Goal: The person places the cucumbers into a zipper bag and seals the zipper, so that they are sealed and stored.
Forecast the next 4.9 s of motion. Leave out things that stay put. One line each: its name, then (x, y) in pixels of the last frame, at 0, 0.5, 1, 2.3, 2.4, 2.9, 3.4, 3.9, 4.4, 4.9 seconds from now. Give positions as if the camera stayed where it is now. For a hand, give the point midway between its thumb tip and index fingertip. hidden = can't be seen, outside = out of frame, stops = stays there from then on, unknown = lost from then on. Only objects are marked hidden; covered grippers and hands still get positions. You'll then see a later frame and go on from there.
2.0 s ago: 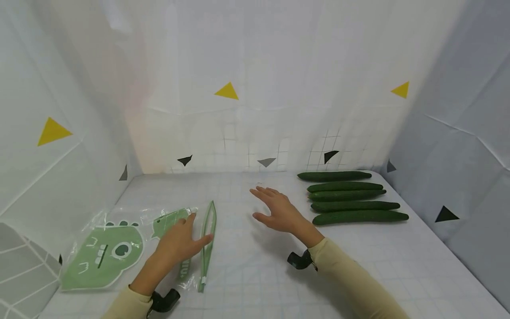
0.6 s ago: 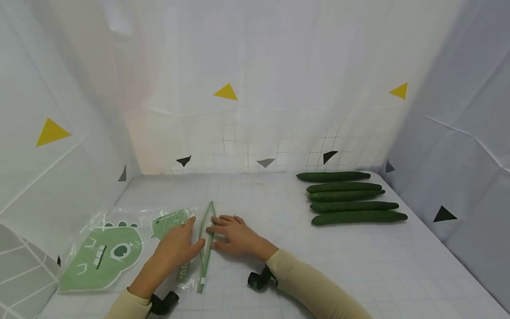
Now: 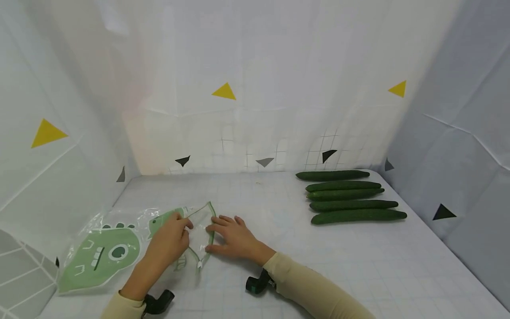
left hand: (194, 232) (181, 222) (188, 224) (195, 227) stops

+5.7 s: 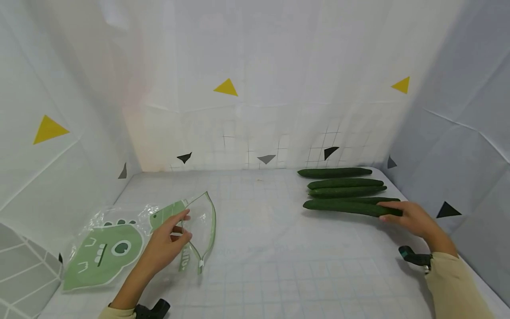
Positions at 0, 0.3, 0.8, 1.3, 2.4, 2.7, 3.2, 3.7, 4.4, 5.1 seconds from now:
long green cucumber: (353, 207) (349, 204) (333, 194) (309, 191) (261, 198) (252, 201) (238, 205) (237, 206) (224, 207) (210, 208)
right hand: (384, 212) (380, 209) (364, 200) (340, 196) (293, 200) (283, 203) (268, 207) (268, 207) (257, 211) (243, 217)

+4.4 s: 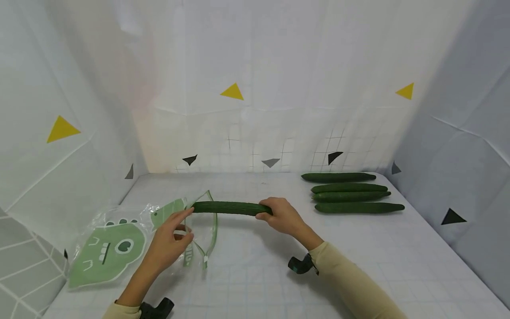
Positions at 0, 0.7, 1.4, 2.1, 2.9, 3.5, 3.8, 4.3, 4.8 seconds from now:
clear zipper bag with green dinosaur print: (142, 241) (147, 242) (153, 244) (154, 247) (152, 244) stops
long green cucumber: (229, 207) (216, 208) (210, 218) (212, 221) (203, 217) (190, 215) (185, 214) (180, 214) (177, 215)
left hand: (199, 221) (203, 225) (210, 227) stops
right hand: (261, 213) (247, 219) (236, 224) (252, 232) (240, 226) (227, 223) (221, 223) (217, 225) (216, 223)

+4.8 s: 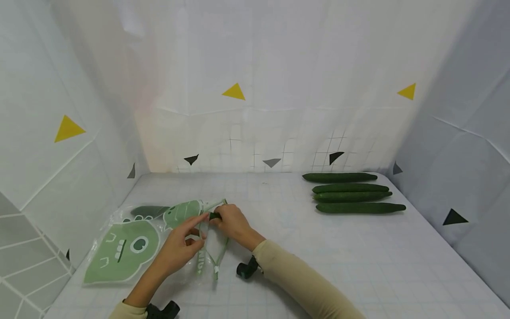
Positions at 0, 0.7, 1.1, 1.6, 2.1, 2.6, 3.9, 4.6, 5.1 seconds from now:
right hand: (217, 222) (227, 221) (229, 218) (236, 219) (279, 206) (317, 193) (387, 201) (388, 211) (387, 214)

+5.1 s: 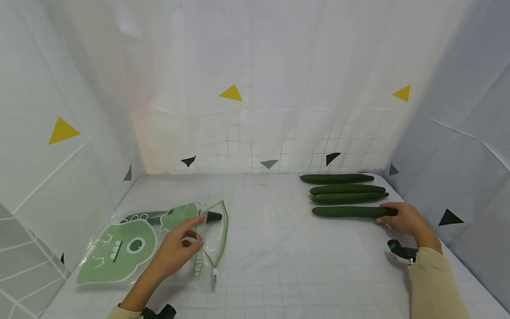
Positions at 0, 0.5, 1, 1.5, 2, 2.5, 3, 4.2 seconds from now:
long green cucumber: (356, 212) (347, 201) (328, 199) (312, 197) (290, 206) (268, 218) (248, 220) (236, 229)
right hand: (383, 215) (373, 206) (355, 202) (339, 201) (318, 206) (296, 217) (278, 222) (273, 236)

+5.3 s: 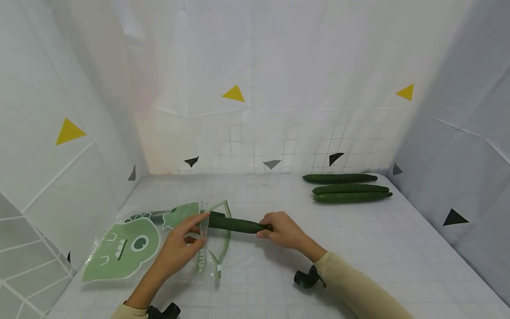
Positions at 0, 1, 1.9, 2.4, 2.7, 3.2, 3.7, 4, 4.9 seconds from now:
long green cucumber: (228, 223) (199, 223) (186, 223) (181, 222) stops
right hand: (262, 235) (232, 231) (219, 232) (217, 230) (224, 227) (237, 223) (274, 201) (305, 182) (364, 189)

